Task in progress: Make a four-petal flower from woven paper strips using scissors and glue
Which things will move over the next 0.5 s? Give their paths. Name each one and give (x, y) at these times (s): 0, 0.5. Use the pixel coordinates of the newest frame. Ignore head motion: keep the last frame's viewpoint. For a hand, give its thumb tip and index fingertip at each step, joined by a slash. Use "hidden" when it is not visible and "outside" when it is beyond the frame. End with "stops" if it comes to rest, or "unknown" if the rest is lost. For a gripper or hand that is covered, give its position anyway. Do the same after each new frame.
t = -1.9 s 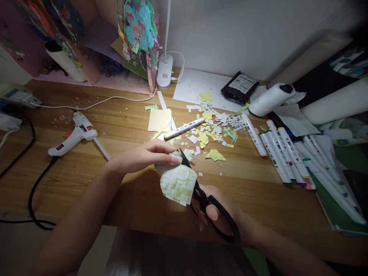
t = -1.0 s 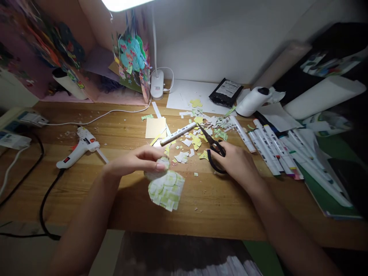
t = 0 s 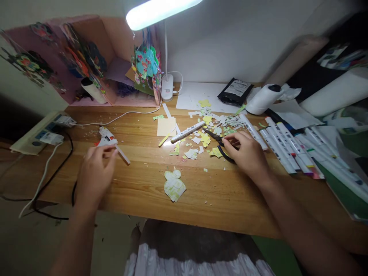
left hand: (119, 151)/(116, 147) (104, 155)/(100, 156)
right hand: (226, 141)/(224, 141) (216, 146)/(215, 155)

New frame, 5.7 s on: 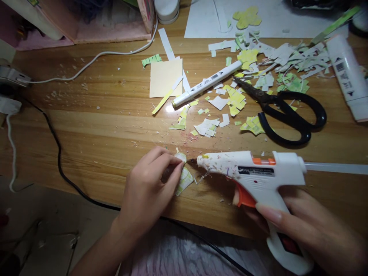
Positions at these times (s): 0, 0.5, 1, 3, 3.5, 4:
white hot glue gun: hidden (267, 178) (270, 175) hidden (255, 192) (254, 197)

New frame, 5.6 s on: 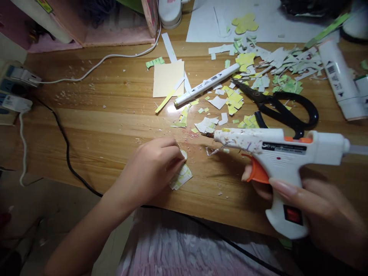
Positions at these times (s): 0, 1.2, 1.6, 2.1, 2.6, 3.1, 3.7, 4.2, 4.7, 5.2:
woven paper flower piece: (182, 172) (176, 168) (180, 172) (174, 161) stops
white hot glue gun: (283, 157) (270, 155) (271, 151) (272, 151) (267, 164) (256, 176) (244, 188) (240, 185) stops
left hand: (183, 160)/(181, 165) (175, 173)/(165, 153) (172, 169)/(167, 160) (169, 159)/(169, 149) (174, 179)/(173, 170) (173, 178)/(173, 174) stops
right hand: (258, 174)/(249, 185) (251, 170)/(248, 184) (252, 169)/(252, 189) (253, 167)/(254, 190) (246, 179)/(242, 188) unknown

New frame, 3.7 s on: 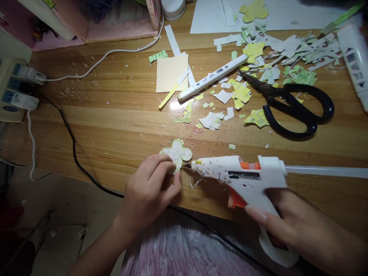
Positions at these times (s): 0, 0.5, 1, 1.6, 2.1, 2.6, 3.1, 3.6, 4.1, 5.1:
white hot glue gun: (251, 184) (246, 181) (247, 181) (249, 181) (247, 181) (247, 178) (252, 175) (255, 172) (253, 174) (249, 177)
left hand: (176, 173)/(176, 170) (176, 173)/(176, 170) (175, 172)/(176, 170) (175, 172)/(177, 170) (175, 172)/(177, 169) (176, 173)/(178, 170) (178, 175)/(181, 166) (173, 178)/(180, 169) (172, 175)/(179, 165) (176, 165)/(178, 163)
right hand: (240, 200)/(232, 208) (234, 202)/(225, 199) (234, 200)/(221, 192) (234, 197)/(220, 186) (234, 201)/(221, 192) (234, 195)/(225, 201) (237, 191)/(234, 208) (243, 191)/(246, 213) unknown

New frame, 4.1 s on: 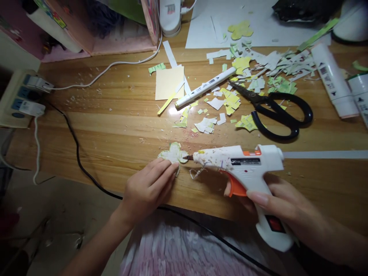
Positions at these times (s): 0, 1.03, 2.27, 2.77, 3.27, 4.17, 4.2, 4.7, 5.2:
woven paper flower piece: (174, 155) (178, 156) (175, 159) (161, 152) (169, 160) stops
white hot glue gun: (242, 173) (239, 176) (307, 136) (325, 124) (297, 140) (256, 185) (253, 187) (249, 185) (245, 183)
left hand: (170, 177)/(177, 167) (174, 167)/(176, 165) (175, 156)/(175, 144) (148, 154)/(154, 153) (159, 177)/(166, 163) (168, 173)/(168, 171) stops

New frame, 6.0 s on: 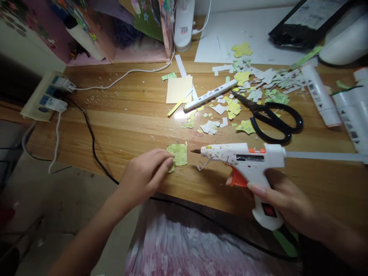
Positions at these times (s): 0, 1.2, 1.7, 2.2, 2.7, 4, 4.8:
woven paper flower piece: (177, 156) (172, 157) (246, 138) (236, 127) (221, 133) (224, 136) (222, 138)
white hot glue gun: (252, 165) (99, 114) (106, 116) stops
left hand: (170, 164)/(175, 161) (101, 134)/(99, 128) (203, 141)/(209, 140) (242, 121)/(233, 126) (237, 126)/(226, 132) (237, 125)/(227, 130) (237, 126)/(227, 129)
right hand: (242, 181)/(237, 187) (177, 154)/(183, 156) (262, 153)/(254, 165) (255, 115)/(252, 111) (234, 130)/(235, 125) (236, 128)/(237, 135) (237, 126)/(241, 134)

